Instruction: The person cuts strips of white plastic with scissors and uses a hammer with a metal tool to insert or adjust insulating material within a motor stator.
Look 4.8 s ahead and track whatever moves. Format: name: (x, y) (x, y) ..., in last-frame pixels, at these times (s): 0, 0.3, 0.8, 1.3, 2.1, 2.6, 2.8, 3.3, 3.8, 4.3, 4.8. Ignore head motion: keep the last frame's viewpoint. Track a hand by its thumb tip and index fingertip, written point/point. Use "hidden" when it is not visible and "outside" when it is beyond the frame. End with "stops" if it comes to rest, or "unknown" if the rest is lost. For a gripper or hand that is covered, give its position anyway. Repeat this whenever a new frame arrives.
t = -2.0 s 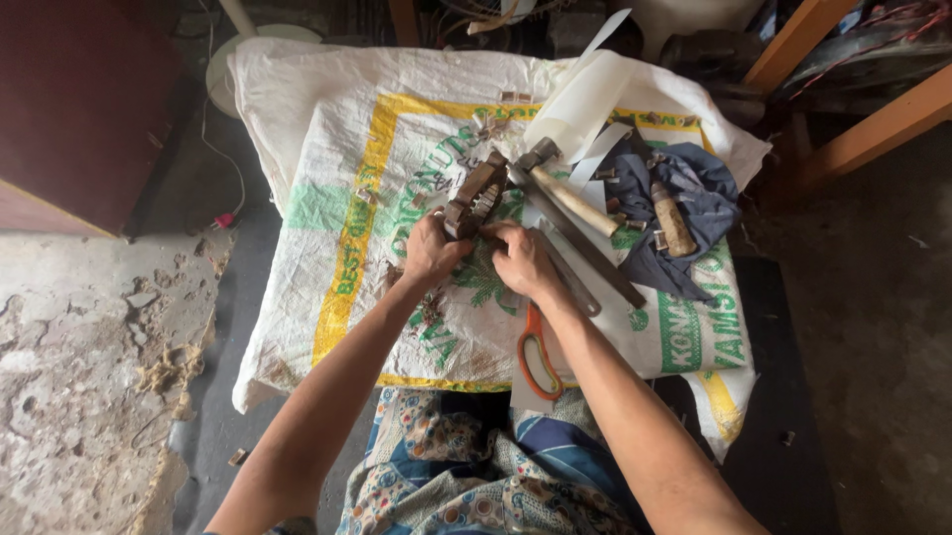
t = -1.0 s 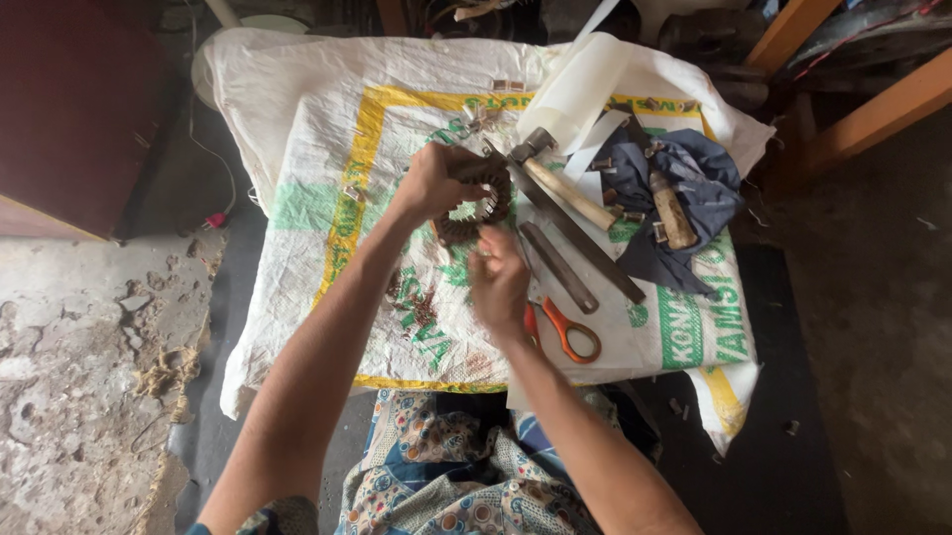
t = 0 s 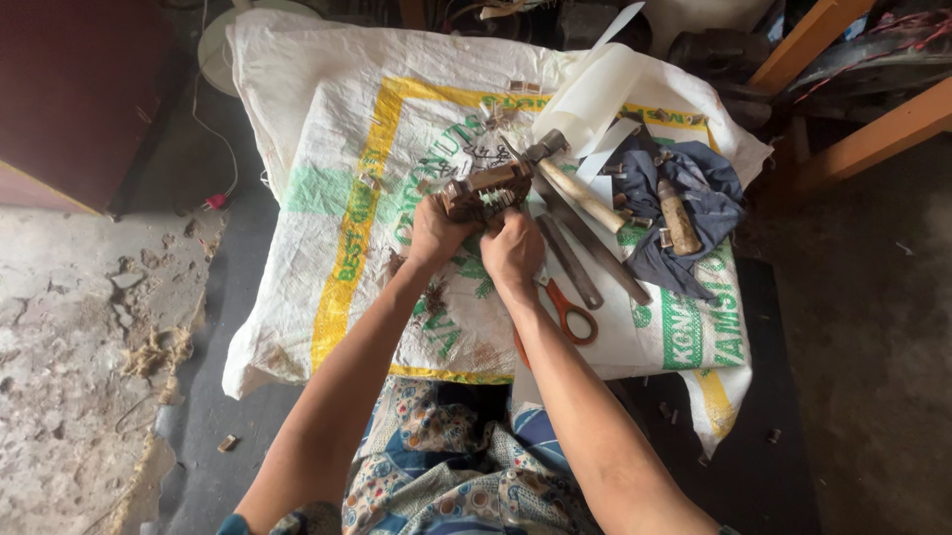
orange-handled scissors: (558, 305) (558, 305) (558, 305) (558, 305) (558, 305) (558, 305) (558, 305) (562, 293) (567, 282) (644, 220) (648, 229)
long dark metal file: (585, 235) (585, 235) (585, 235) (585, 235) (585, 235) (585, 235) (585, 235) (585, 235) (585, 235) (585, 235) (574, 199)
short steel ruler: (570, 262) (570, 262) (570, 262) (570, 262) (570, 262) (570, 262) (570, 262) (570, 262) (562, 278) (555, 292) (566, 301)
left hand: (480, 224)/(476, 206) (473, 222)/(465, 211) (473, 226)/(450, 220) (471, 223)/(466, 224) (471, 223)/(457, 206) (457, 239)/(439, 208) (521, 289)/(502, 264) (518, 289)/(518, 277) (497, 265)/(498, 253) (564, 233)/(534, 206) (557, 230)/(541, 225)
right hand: (495, 236)/(503, 229) (499, 242)/(500, 226) (469, 266)/(488, 231) (470, 266)/(481, 238) (494, 244)/(493, 222) (576, 234)/(584, 223) (557, 262)/(574, 244) (543, 298)/(554, 258) (541, 273)/(539, 240) (627, 215)/(644, 165) (584, 222)/(600, 182)

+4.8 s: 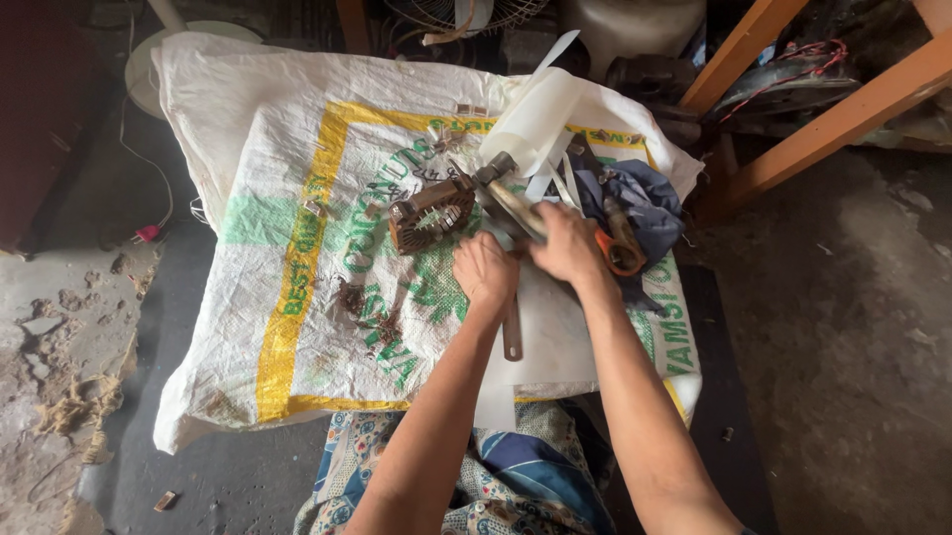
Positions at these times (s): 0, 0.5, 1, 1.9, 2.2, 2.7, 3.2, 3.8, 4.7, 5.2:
rusty motor stator: (433, 214) (433, 214) (433, 214) (433, 214) (433, 214) (430, 200) (424, 191) (425, 200) (422, 212) (422, 212)
wooden-handled hammer: (510, 202) (516, 194) (527, 184) (517, 212) (517, 212) (517, 212) (517, 212) (517, 212) (517, 212) (523, 182)
long dark metal file: (510, 224) (531, 226) (508, 232) stops
short steel ruler: (512, 322) (504, 322) (494, 317) (481, 351) (491, 361) stops
narrow white plastic strip: hidden hidden hidden hidden hidden hidden (531, 255) (447, 264) (459, 267) (449, 259)
left hand: (504, 252)/(488, 248) (493, 251)/(483, 242) (476, 250)/(468, 245) (476, 269)/(463, 283) (472, 275)/(473, 284) (440, 209)/(425, 192) (431, 197)/(418, 179) (421, 207)/(389, 175) (432, 301)/(435, 281) (415, 295)/(419, 280)
right hand: (529, 244)/(542, 206) (533, 231)/(535, 189) (566, 219)/(562, 210) (487, 302)/(501, 256) (475, 296)/(474, 261) (521, 259)/(512, 252) (528, 255)/(526, 250) (470, 264)/(467, 261) (524, 260)/(549, 226) (578, 200)/(571, 193)

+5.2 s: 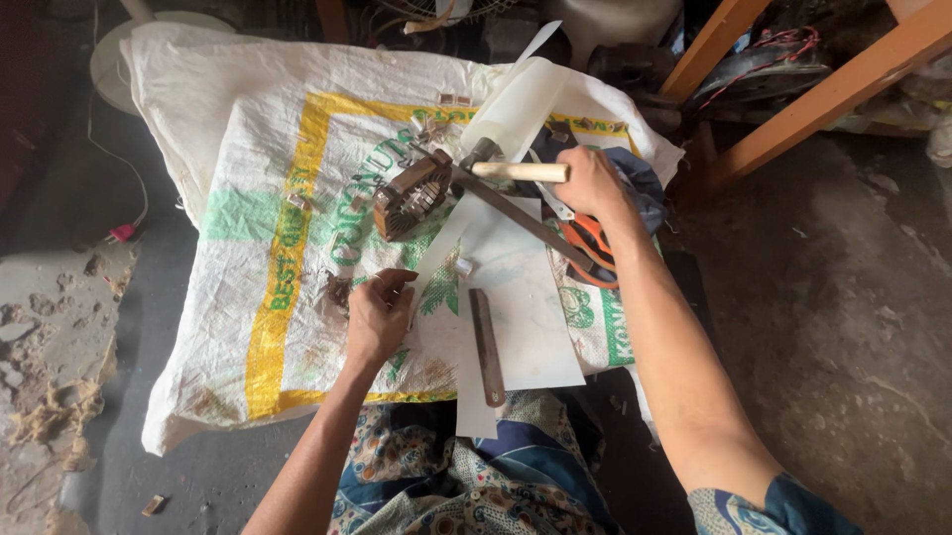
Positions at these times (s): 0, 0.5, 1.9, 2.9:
wooden-handled hammer: (512, 169) (488, 195) stops
short steel ruler: (486, 346) (486, 346) (443, 322) hidden
notched white plastic sheet: (522, 308) (518, 318) (566, 219) (499, 228)
narrow white plastic strip: (440, 250) (445, 253) (496, 296) (489, 289)
left hand: (407, 287)/(411, 271) (406, 292)/(413, 282) (478, 355)/(484, 332) (501, 292)/(504, 244)
right hand: (568, 185)/(560, 179) (506, 282)/(553, 239) (587, 166)/(589, 126) (557, 196)/(574, 168)

